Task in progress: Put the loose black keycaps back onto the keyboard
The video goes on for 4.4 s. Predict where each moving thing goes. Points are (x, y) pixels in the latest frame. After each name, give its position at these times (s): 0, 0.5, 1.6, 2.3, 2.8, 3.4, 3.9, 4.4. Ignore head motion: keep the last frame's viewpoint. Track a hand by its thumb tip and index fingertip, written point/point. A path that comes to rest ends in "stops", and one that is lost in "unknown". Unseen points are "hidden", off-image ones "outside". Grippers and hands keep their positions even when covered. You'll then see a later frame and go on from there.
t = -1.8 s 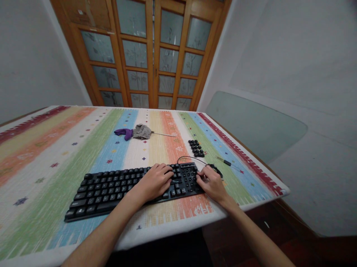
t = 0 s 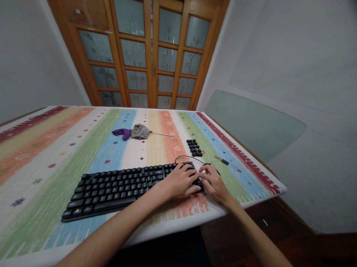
black keycap: (188, 141) (188, 141) (188, 141) (188, 141) (186, 141) (178, 166) (179, 165) hidden
left hand: (200, 189)/(199, 178) (201, 191)/(197, 179) (175, 175)/(174, 172) (173, 176)/(172, 173) (174, 176)/(172, 173) (177, 178)/(179, 170) (179, 181)/(182, 172) (181, 180)/(183, 171)
right hand: (203, 178)/(196, 179) (202, 177)/(196, 179) (197, 173)/(192, 170) (190, 141)/(189, 141) (188, 139)/(187, 141) (181, 171)/(180, 170) (181, 170)/(179, 170) (182, 168)/(178, 171)

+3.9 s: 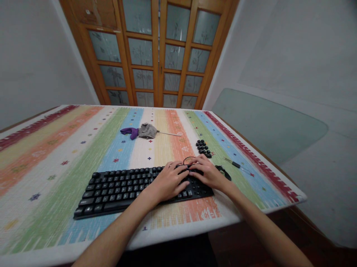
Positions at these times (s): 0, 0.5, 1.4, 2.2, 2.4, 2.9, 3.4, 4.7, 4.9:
black keycap: (199, 142) (199, 142) (199, 142) (198, 139) (196, 141) (194, 167) (193, 167) hidden hidden
left hand: (188, 184)/(191, 174) (190, 182)/(191, 173) (195, 186)/(191, 174) (193, 185)/(188, 176) (193, 185)/(189, 177) (194, 187)/(193, 178) (195, 184)/(195, 175) (200, 185)/(197, 175) (200, 185)/(197, 175)
right hand: (190, 172)/(188, 172) (190, 170)/(186, 173) (194, 156)/(192, 155) (197, 138)/(198, 141) (195, 142)/(196, 145) (196, 172)/(194, 173) (194, 169)/(194, 172) (202, 141)/(201, 140) (202, 139)/(200, 140)

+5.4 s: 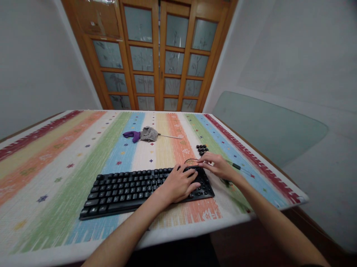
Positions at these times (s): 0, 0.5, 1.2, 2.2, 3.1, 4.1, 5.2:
black keycap: (199, 162) (196, 169) (197, 168) (198, 167) (197, 170) hidden hidden
black keycap: (198, 147) (198, 147) (198, 147) (198, 147) (198, 147) (198, 147) (193, 171)
left hand: (200, 185)/(198, 176) (199, 181)/(198, 176) (195, 173)/(199, 172) (194, 173)/(196, 178) (195, 177)/(196, 176) (199, 188)/(197, 175) (188, 179)/(191, 169)
right hand: (199, 164)/(197, 164) (198, 171)/(196, 172) (200, 173)/(196, 172) (199, 173)/(198, 176) (198, 172)/(196, 176) (199, 146)/(199, 146) (196, 174)/(195, 173)

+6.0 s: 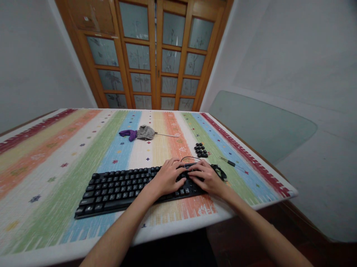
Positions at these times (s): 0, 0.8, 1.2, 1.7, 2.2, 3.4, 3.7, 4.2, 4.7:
black keycap: (197, 145) (197, 145) (197, 145) (197, 145) (198, 142) (191, 171) stops
left hand: (185, 179)/(188, 172) (192, 182)/(192, 180) (189, 183)/(190, 179) (189, 179)/(191, 174) (189, 179)/(190, 173) (189, 181)/(191, 178) (190, 182)/(193, 178) (191, 182)/(193, 178) (193, 181)/(193, 177)
right hand: (191, 177)/(186, 177) (191, 178)/(190, 180) (196, 166)/(194, 166) (201, 144)/(198, 143) (198, 143)/(195, 143) (196, 175)/(190, 174) stops

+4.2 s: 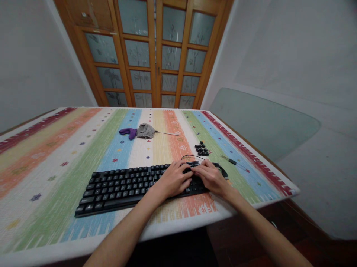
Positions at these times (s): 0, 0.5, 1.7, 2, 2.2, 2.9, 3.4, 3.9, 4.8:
black keycap: (201, 142) (201, 142) (201, 142) (201, 142) (201, 142) (201, 141) (200, 139) (195, 167) (193, 170)
right hand: (197, 172)/(189, 170) (196, 172)/(191, 171) (197, 177)/(193, 178) (202, 163)/(197, 161) (207, 147)/(202, 146) (203, 143)/(199, 143) (201, 141)/(198, 139) (199, 172)/(197, 170) (198, 174)/(191, 173)

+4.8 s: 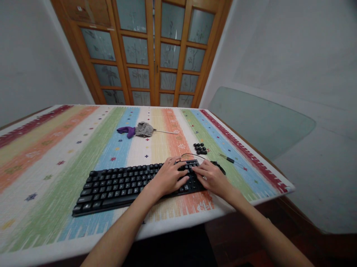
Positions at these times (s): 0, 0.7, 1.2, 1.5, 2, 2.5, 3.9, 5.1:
black keycap: (195, 145) (195, 145) (195, 145) (195, 145) (195, 145) (196, 150) (189, 175) hidden
left hand: (188, 179)/(188, 175) (188, 178)/(189, 175) (187, 178)/(187, 174) (187, 178)/(187, 175) (192, 182)/(194, 175) (197, 184)/(195, 176) (189, 182)/(193, 179) (190, 181)/(188, 181)
right hand: (196, 173)/(189, 171) (197, 175)/(194, 171) (210, 153)/(207, 150) (203, 144)/(202, 143) (195, 144)/(194, 145) (195, 150)/(195, 151) (192, 180)/(186, 177) (197, 166)/(191, 165)

